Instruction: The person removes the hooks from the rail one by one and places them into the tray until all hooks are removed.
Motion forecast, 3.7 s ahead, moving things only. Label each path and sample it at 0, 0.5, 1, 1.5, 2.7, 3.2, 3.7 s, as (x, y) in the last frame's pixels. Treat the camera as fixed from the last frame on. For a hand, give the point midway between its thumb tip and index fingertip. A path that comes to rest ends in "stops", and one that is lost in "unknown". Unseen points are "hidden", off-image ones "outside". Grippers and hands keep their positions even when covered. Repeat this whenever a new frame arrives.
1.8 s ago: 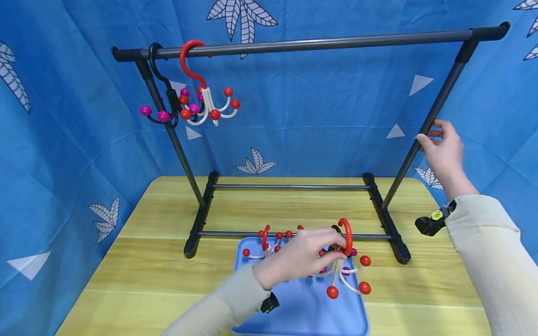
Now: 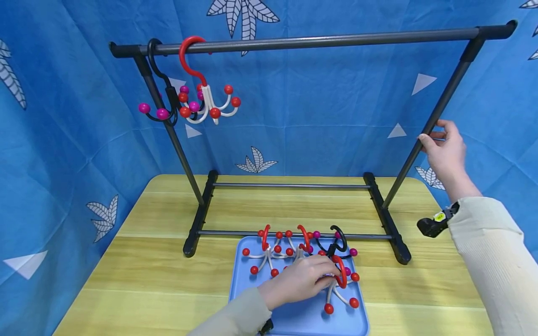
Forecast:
red and white multi-prong hook: (206, 91) (206, 91) (206, 91) (206, 91) (210, 92) (215, 81) (225, 87)
left hand: (338, 278) (314, 227) (262, 147) (209, 91) (196, 57) (199, 48) (210, 53)

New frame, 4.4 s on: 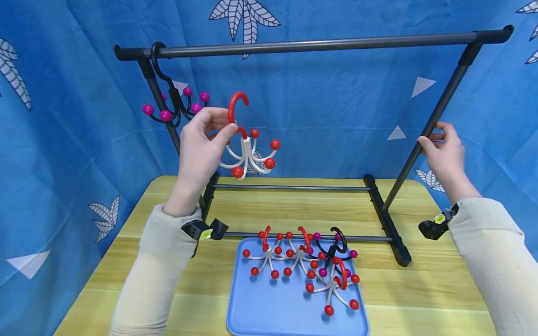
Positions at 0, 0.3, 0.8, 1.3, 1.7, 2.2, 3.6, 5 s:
red and white multi-prong hook: (245, 144) (251, 162) (261, 190) (273, 222) (284, 244) (289, 268) (296, 283) (297, 284)
left hand: (237, 119) (245, 140) (260, 171) (275, 206) (286, 232) (294, 255) (295, 277) (209, 139)

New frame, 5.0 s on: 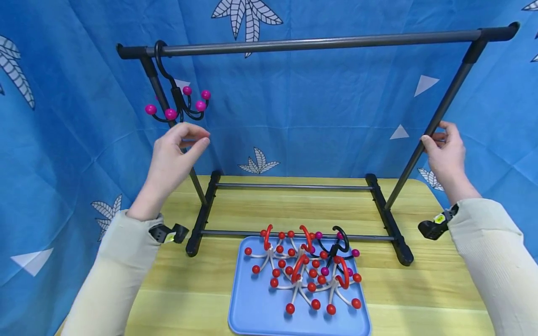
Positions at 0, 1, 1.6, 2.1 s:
left hand: (211, 138) (171, 68) (173, 63) (175, 57)

